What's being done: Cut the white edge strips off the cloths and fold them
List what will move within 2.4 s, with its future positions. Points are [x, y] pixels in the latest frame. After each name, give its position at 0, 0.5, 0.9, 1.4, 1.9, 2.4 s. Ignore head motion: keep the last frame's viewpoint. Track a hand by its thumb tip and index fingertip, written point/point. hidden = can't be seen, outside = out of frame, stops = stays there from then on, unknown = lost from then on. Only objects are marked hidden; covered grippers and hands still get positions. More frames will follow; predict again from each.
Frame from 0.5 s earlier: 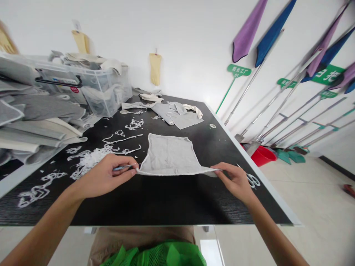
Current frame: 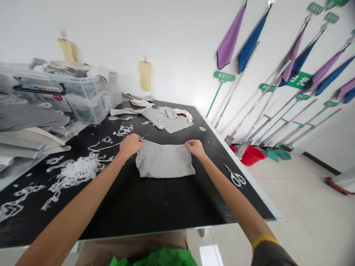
blue-handled thread snips: [142, 137] [139, 175] [138, 172] [144, 167] [156, 144] [186, 153]
light grey cloth with centre seam: [165, 160] [162, 161] [162, 160] [164, 161] [174, 162] [186, 167]
left hand: [143, 141]/[141, 142] [147, 178]/[147, 166] [143, 176]/[143, 161] [150, 165]/[142, 167] [164, 150]/[157, 153] [191, 155]/[185, 158]
right hand: [186, 145]/[185, 145] [185, 162]/[188, 154] [183, 174]/[186, 160] [186, 168]/[187, 160] [188, 168]/[189, 161] [203, 162]/[196, 163]

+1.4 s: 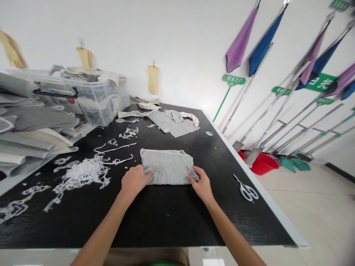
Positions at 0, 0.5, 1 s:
blue-handled thread snips: [146, 172] [160, 149] [191, 160]
light grey cloth with centre seam: [168, 167] [178, 169] [190, 175]
left hand: [153, 170]/[144, 172] [168, 155]/[160, 158] [196, 162]/[190, 166]
right hand: [191, 176]/[191, 168] [192, 176]/[194, 169] [209, 171]/[202, 172]

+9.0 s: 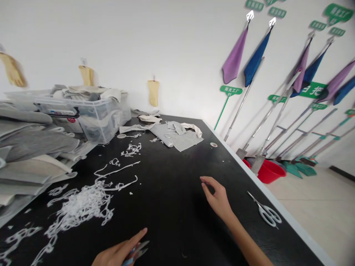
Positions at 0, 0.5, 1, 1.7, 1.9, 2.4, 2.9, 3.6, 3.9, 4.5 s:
blue-handled thread snips: hidden hidden hidden [164, 187] [157, 170] [155, 136] [176, 124] [172, 162] [178, 197] [183, 193]
small grey rectangular cloth: [186, 141] [186, 140] [195, 135] [212, 206] [221, 222] [221, 174] [202, 185] [195, 185] [196, 190] [194, 192]
right hand: [203, 183]/[199, 178] [179, 150]/[181, 149] [206, 120]/[203, 121] [231, 155]/[229, 159] [249, 154]/[243, 157] [317, 141]/[301, 147] [242, 141]/[240, 145] [218, 171]/[215, 171] [224, 200]/[220, 201] [210, 194]/[205, 180]

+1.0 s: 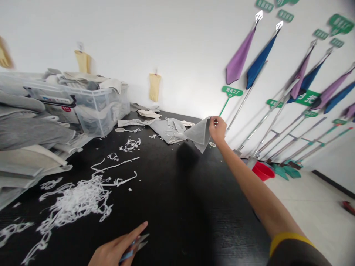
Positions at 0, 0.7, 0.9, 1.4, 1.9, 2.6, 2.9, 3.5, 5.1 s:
blue-handled thread snips: hidden [174, 185] [168, 167] [183, 132] [189, 121] [176, 159] [180, 195] [186, 191] hidden
small grey rectangular cloth: [199, 134] [223, 206] [232, 223] [237, 176] [208, 184] [197, 184] [197, 188] [195, 190] [197, 183]
right hand: [212, 119]/[209, 120] [253, 157]/[246, 160] [271, 158]/[261, 159] [354, 149]/[330, 154] [253, 143]/[250, 146] [222, 171]/[217, 170] [225, 199]/[221, 200] [212, 193]/[207, 179] unknown

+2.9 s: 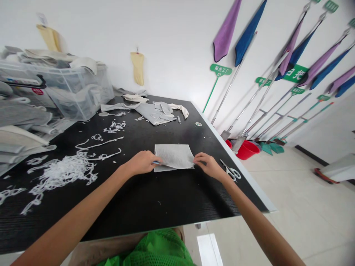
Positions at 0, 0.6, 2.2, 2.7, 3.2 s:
blue-handled thread snips: [157, 162] [162, 158] hidden hidden [205, 154]
small grey rectangular cloth: [174, 157] [173, 158] [177, 156] [180, 154] [183, 153]
left hand: [157, 164]/[163, 164] [166, 165]/[168, 156] unknown
right hand: [196, 162]/[193, 164] [185, 158]/[183, 148] unknown

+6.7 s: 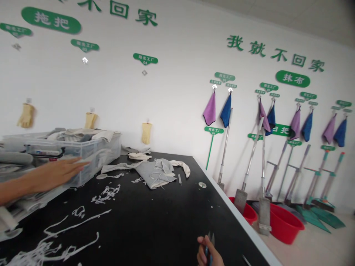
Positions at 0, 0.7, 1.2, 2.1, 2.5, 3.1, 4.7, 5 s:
blue-handled thread snips: [210, 248] [208, 250] [207, 245] [208, 244] [210, 244] [212, 246] [246, 241] [229, 214]
bunch of grey and cream cloths: [155, 173] [155, 173] [159, 173] [158, 169] [156, 164] [159, 153] outside outside
right hand: [204, 232]/[198, 240] [204, 232]/[196, 242] [204, 232]/[195, 243] [205, 229]/[198, 239] [206, 230]/[200, 239] [207, 230]/[202, 238] [228, 231]/[227, 230] [216, 206]/[214, 207]

